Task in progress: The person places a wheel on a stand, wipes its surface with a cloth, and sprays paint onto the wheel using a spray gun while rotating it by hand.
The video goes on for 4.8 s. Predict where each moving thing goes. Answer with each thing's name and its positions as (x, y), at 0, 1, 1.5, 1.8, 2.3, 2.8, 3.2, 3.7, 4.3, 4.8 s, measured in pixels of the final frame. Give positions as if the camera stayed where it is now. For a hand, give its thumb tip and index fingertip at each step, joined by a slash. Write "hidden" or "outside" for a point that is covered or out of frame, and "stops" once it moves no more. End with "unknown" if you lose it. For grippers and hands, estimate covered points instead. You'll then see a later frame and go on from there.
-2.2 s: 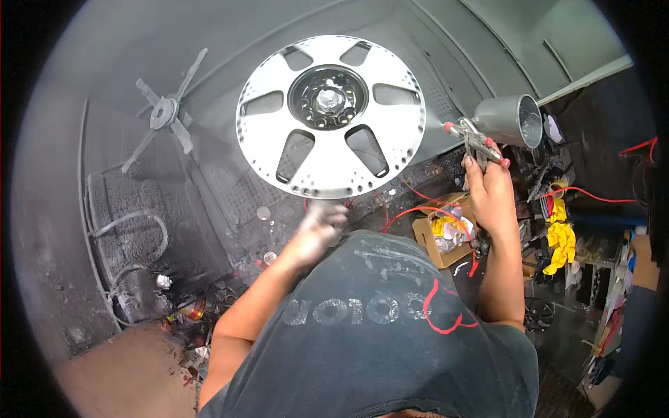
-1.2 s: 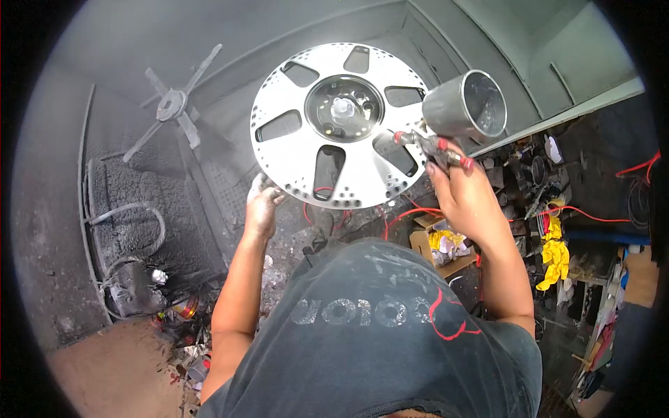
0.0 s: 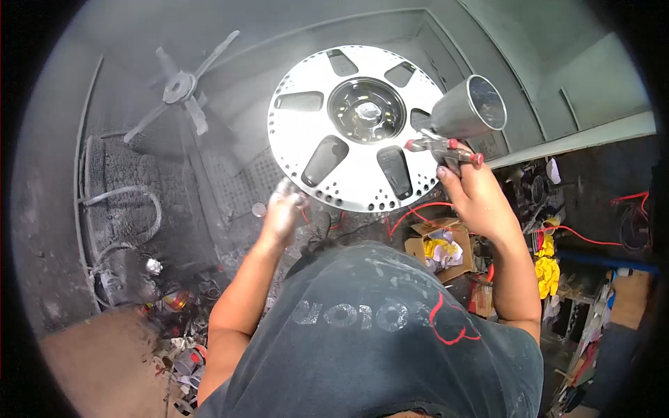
spray gun with metal cup: (452, 136) (520, 186) (489, 227) (469, 228) (452, 220) (454, 214) (533, 199) (485, 230) (515, 216) (522, 195)
left hand: (305, 202)/(303, 172) (347, 239)/(359, 213) (337, 214)/(341, 201) (347, 220)/(351, 205) (379, 253)/(391, 247) (351, 253)/(352, 251) (349, 256)/(349, 254) (349, 255)/(350, 251) (308, 210)/(309, 186) (336, 237)/(342, 209)
right hand: (447, 166)/(449, 152) (504, 198)/(498, 211) (476, 240)/(469, 237) (456, 242)/(451, 239) (439, 235)/(436, 229) (444, 230)/(438, 227) (516, 214)/(513, 206) (477, 256)/(472, 242) (502, 234)/(502, 224) (505, 211)/(501, 209)

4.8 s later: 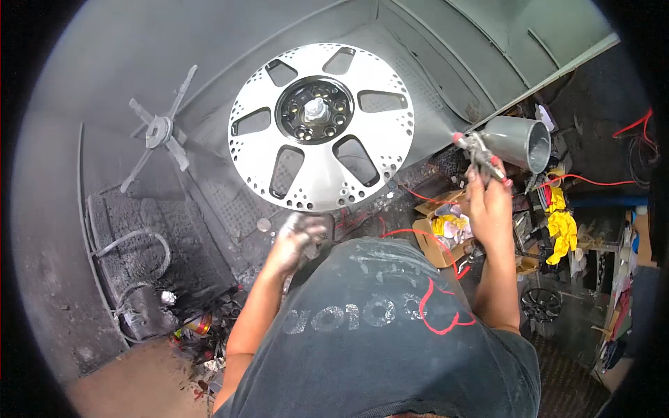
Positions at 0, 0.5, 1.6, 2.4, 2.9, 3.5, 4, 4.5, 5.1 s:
spray gun with metal cup: (491, 152) (475, 165) (468, 178) (367, 183) (297, 47) (478, 158) (458, 239) (491, 181) (462, 168)
left hand: (310, 239)/(313, 210) (335, 245)/(340, 215) (334, 251)/(346, 238) (300, 268)/(296, 270) (282, 268)/(277, 270) (285, 235)/(282, 235) (302, 250)/(298, 247) (331, 241)/(331, 237) (279, 218)/(273, 193)
right hand: (473, 175)/(471, 173) (463, 193)/(460, 185) (459, 208)/(458, 195) (375, 218)/(368, 203) (297, 83)/(300, 73) (463, 174)/(460, 170) (444, 250)/(444, 251) (476, 202)/(470, 200) (450, 199)/(446, 184)

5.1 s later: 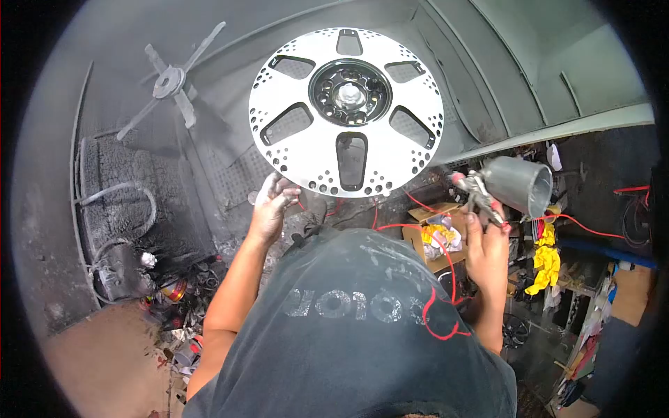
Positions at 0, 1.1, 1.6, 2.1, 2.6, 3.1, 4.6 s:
spray gun with metal cup: (491, 190) (490, 197) (508, 195) (493, 196) (453, 219) (505, 185) (457, 197)
left hand: (290, 198)/(287, 170) (330, 214)/(327, 187) (341, 237)/(349, 213) (359, 252)/(382, 236) (360, 242)/(371, 237) (292, 251)/(287, 252) (373, 273)/(370, 261)
right hand: (474, 216)/(472, 202) (475, 219)/(470, 214) (490, 217)/(492, 203) (475, 220)/(469, 220) (444, 247)/(439, 241) (485, 201)/(483, 200) (448, 223)/(449, 205)

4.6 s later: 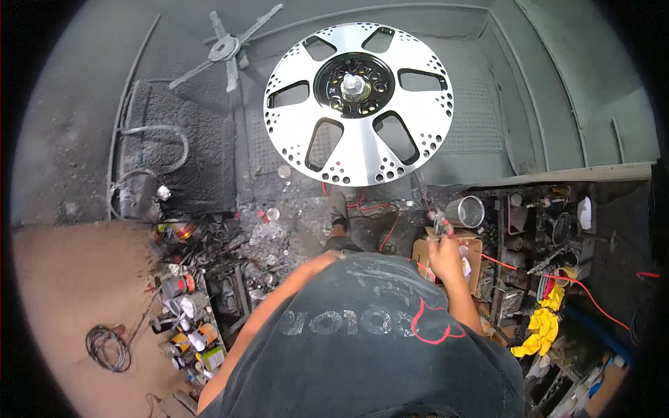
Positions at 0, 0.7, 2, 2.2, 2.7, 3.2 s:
spray gun with metal cup: (451, 217) (459, 196) (247, 85) (189, 124) (131, 171) (126, 195)
left hand: (345, 267)/(350, 256) (309, 324)/(307, 326) (284, 351)/(287, 350) (289, 351)/(291, 350) (267, 358)/(270, 356) (292, 358)/(295, 356)
right hand: (432, 241)/(439, 222) (438, 234)/(440, 220) (253, 121)/(265, 112) (198, 152)/(200, 143) (132, 191)/(135, 188) (127, 214)/(133, 199)

